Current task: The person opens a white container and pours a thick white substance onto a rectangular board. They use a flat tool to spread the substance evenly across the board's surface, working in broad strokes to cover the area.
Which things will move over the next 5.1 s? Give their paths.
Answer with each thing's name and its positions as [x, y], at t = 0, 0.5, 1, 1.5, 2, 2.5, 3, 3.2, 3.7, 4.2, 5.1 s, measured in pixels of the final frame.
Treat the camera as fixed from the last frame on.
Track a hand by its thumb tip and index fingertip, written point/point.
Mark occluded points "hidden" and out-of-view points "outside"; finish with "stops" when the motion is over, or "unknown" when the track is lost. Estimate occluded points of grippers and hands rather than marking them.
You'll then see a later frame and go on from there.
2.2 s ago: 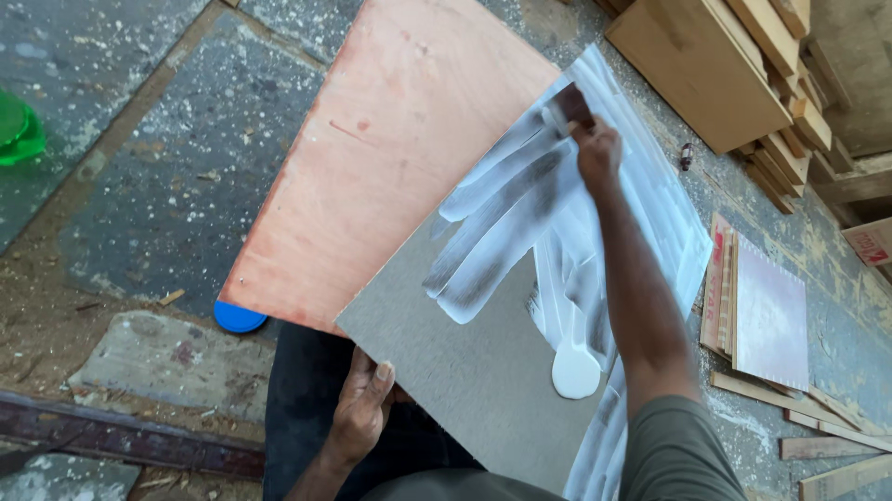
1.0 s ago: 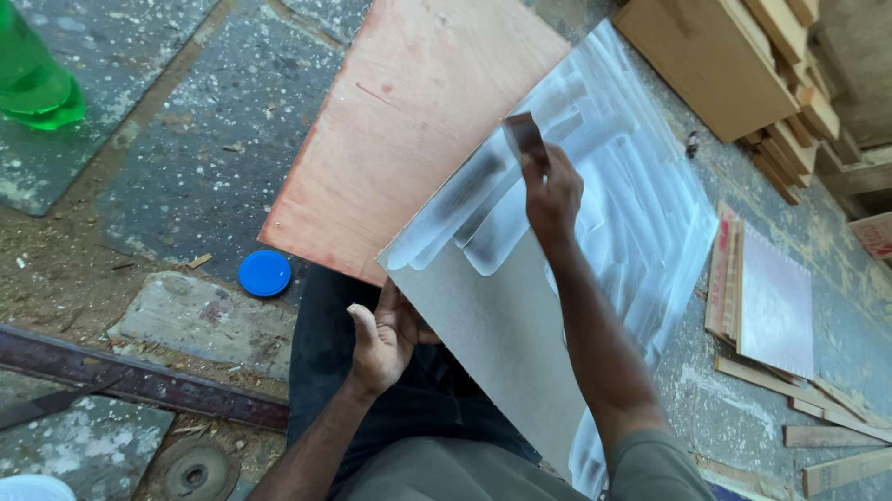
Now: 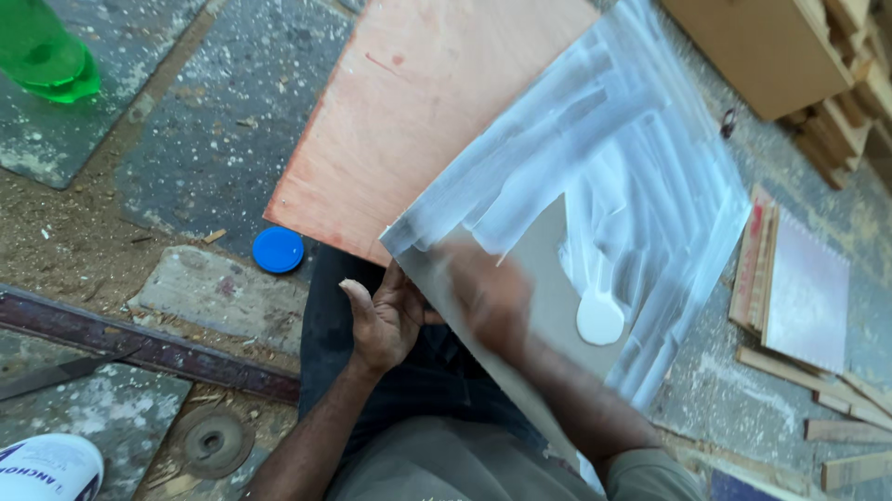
grey laminate sheet: [578, 223] [585, 222] [586, 213] [577, 227] [578, 229] [571, 226] [598, 207] [588, 219] [577, 207] [570, 198] [573, 229]
small flat brown scraper: [435, 276] [402, 321] [380, 329] [462, 171] [493, 141] [560, 118] [508, 214] [638, 61] outside [502, 144] [492, 164]
left hand: [340, 286]/[419, 240] [347, 281]/[417, 243] [341, 292]/[415, 246] [337, 283]/[415, 236] [338, 285]/[415, 237] [355, 275]/[416, 242] [378, 273]/[426, 242] [417, 288]/[428, 252] [417, 292]/[417, 263] [408, 283]/[407, 255] [364, 286]/[406, 258]
right hand: [463, 283]/[449, 262] [437, 324]/[432, 299] [428, 315]/[414, 281] [500, 171]/[484, 160] [503, 164]/[506, 145] [561, 140]/[561, 142] [528, 216]/[506, 203] [641, 77]/[638, 96] [658, 10]/outside [534, 163]/[528, 151] [497, 185]/[495, 178]

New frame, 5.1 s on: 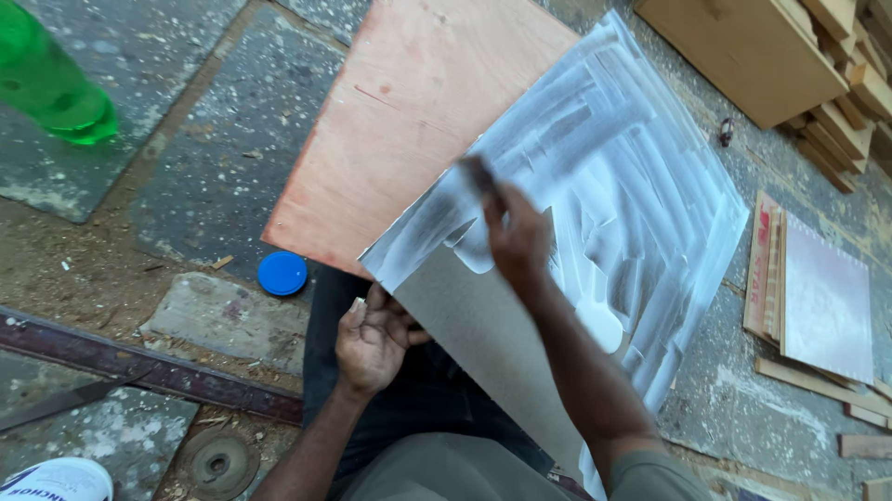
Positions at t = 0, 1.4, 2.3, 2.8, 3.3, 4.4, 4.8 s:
grey laminate sheet: [564, 239] [560, 235] [572, 235] [570, 232] [574, 230] [567, 231] [576, 219]
small flat brown scraper: [479, 178] [498, 225] [542, 234] [575, 182] [579, 225] [597, 180] [505, 372]
left hand: [357, 303]/[399, 274] [353, 297]/[415, 271] [383, 299]/[429, 278] [420, 300]/[446, 277] [372, 294]/[446, 279] [388, 290]/[439, 269] [391, 288]/[438, 270]
right hand: [485, 199]/[483, 192] [517, 240]/[518, 222] [533, 250]/[539, 237] [585, 196]/[591, 194] [584, 245]/[586, 238] [602, 193]/[604, 186] [522, 365]/[518, 352]

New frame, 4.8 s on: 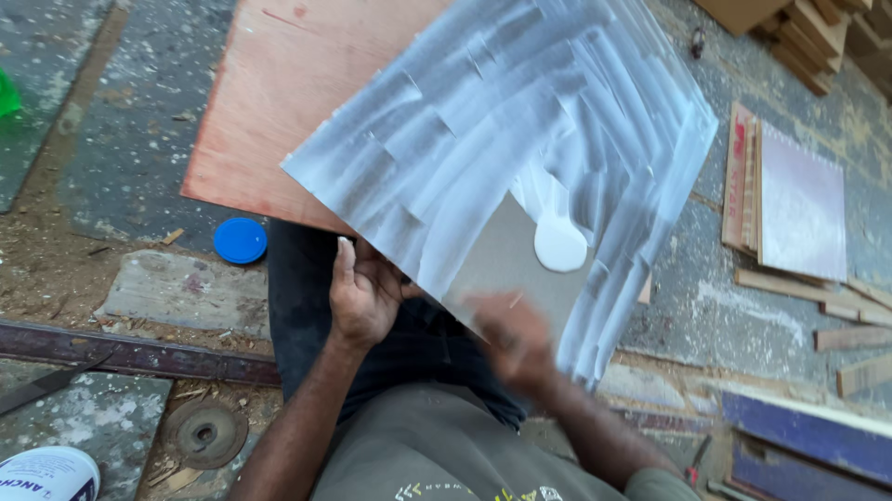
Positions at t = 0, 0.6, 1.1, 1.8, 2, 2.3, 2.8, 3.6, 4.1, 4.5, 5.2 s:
grey laminate sheet: [523, 150] [523, 144] [531, 139] [514, 120] [514, 123] [499, 117] [500, 135] [495, 121] [471, 122] [466, 131] [459, 156]
small flat brown scraper: [467, 315] [507, 157] [380, 183] [561, 102] [634, 77] [601, 55] [464, 161] [608, 118] [572, 96] [382, 216] [346, 173]
left hand: [341, 245]/[391, 222] [323, 197]/[385, 172] [320, 198]/[398, 176] [305, 189]/[369, 157] [395, 254]/[392, 207] [391, 221]/[379, 178] [420, 263]/[406, 222] [405, 265]/[385, 225] [354, 281]/[354, 255] [368, 282]/[361, 240] [347, 292]/[360, 245]
right hand: [483, 305]/[477, 292] [511, 174]/[512, 165] [407, 195]/[389, 166] [565, 129]/[561, 140] [629, 99]/[624, 111] [603, 73]/[604, 77] [488, 176]/[479, 165] [610, 139]/[608, 141] [574, 114]/[576, 112] [413, 220]/[403, 198] [377, 182]/[357, 164]

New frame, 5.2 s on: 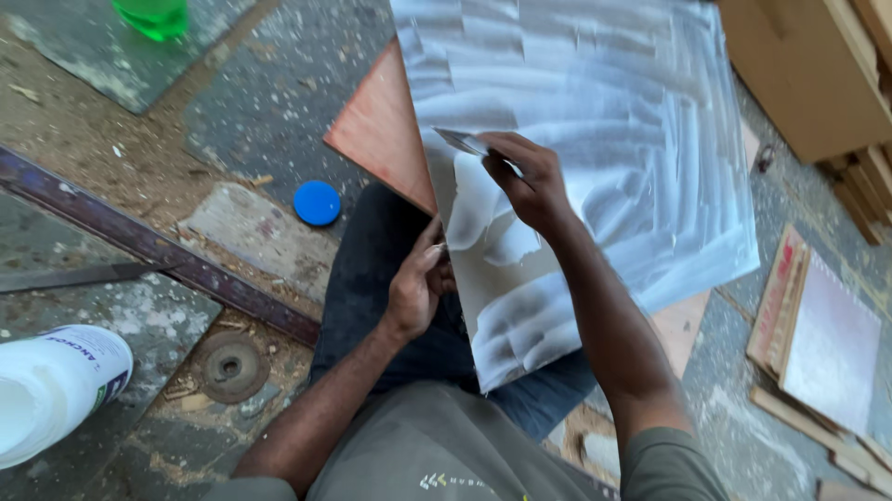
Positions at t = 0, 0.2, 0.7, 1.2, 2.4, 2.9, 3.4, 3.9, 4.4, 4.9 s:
grey laminate sheet: [571, 160] [573, 163] [576, 157] [579, 152] [593, 162] [579, 140] [457, 124] [523, 106] [528, 106] [512, 104]
small flat brown scraper: [467, 145] [458, 212] [524, 210] [541, 237] [582, 330] [653, 311] [708, 318] [573, 125] [535, 198] [623, 191]
left hand: [430, 250]/[450, 216] [410, 242]/[447, 213] [454, 265]/[448, 208] [409, 234]/[453, 208] [426, 234]/[466, 211] [425, 223]/[436, 195] [246, 231]/[263, 190] [317, 178]/[353, 158] [329, 188]/[377, 179] [314, 181]/[359, 183]
right hand: [490, 162]/[481, 139] [474, 224]/[464, 202] [529, 217]/[521, 194] [535, 236]/[522, 223] [578, 327]/[572, 308] [652, 332]/[657, 325] [692, 327]/[700, 315] [580, 143]/[573, 129] [546, 200]/[533, 194] [629, 214]/[631, 194]

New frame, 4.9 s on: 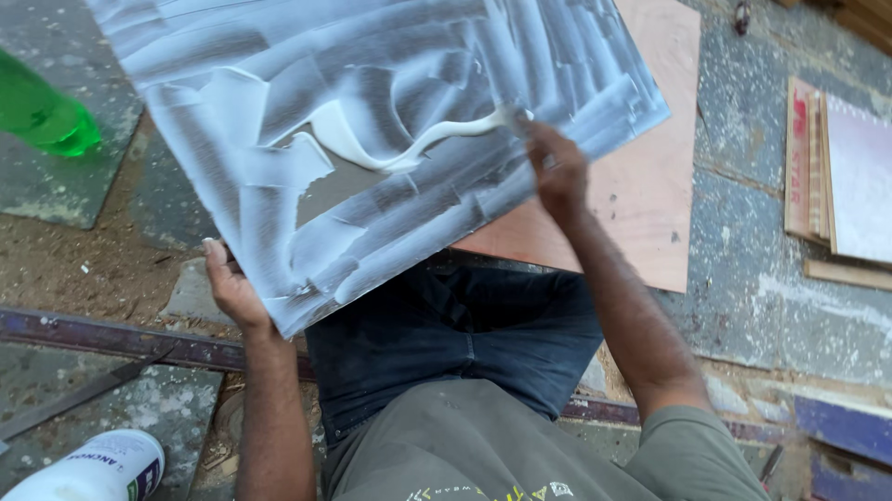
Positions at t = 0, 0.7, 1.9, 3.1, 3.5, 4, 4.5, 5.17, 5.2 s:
grey laminate sheet: [365, 90] [364, 92] [390, 77] [379, 79] [376, 78] [375, 68] [377, 73] stops
small flat brown scraper: [516, 125] [472, 122] [678, 162] [641, 141] [528, 120] [661, 180] [637, 109] [572, 238] [565, 240]
left hand: [203, 245]/[253, 227] [213, 240]/[239, 217] [234, 233]/[257, 230] [232, 242]/[252, 222] [238, 243]/[269, 214] [241, 236]/[263, 217] [240, 240]/[271, 210] stops
right hand: [531, 146]/[526, 125] [479, 134]/[481, 145] [681, 182]/[677, 176] [648, 157]/[649, 148] [540, 136]/[540, 133] [655, 200]/[654, 192] [641, 128]/[642, 125] [593, 246]/[590, 229] [585, 254]/[582, 237]

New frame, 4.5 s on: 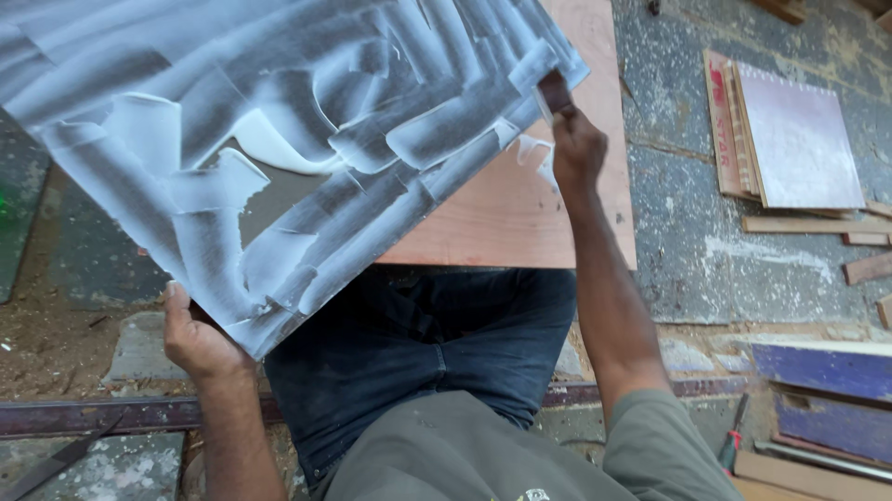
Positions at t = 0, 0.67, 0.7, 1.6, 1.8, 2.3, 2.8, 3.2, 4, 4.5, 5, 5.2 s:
grey laminate sheet: [287, 95] [289, 102] [288, 101] [290, 114] [286, 109] [282, 110] [291, 116] [287, 116] [273, 129] [280, 120] [274, 116] [273, 114]
small flat brown scraper: [552, 95] [511, 228] [505, 231] [374, 248] [329, 305] [279, 381] [334, 192] [294, 135] [571, 176] [513, 133] [451, 211] [492, 233]
left hand: [168, 287]/[199, 250] [171, 293]/[204, 255] [171, 292]/[204, 253] [178, 301]/[205, 266] [170, 301]/[202, 265] [167, 298]/[200, 260] [175, 296]/[215, 267] [174, 295]/[213, 262] [147, 303]/[183, 261] [154, 300]/[192, 258] [153, 296]/[186, 258] [156, 295]/[183, 268]
right hand: [558, 112]/[560, 110] [532, 232]/[526, 216] [526, 241]/[520, 225] [395, 267]/[387, 243] [369, 319]/[352, 287] [328, 379]/[302, 343] [324, 195]/[305, 184] [298, 113]/[290, 128] [577, 193]/[573, 187] [524, 146]/[526, 139] [479, 218]/[473, 202] [517, 252]/[503, 229]

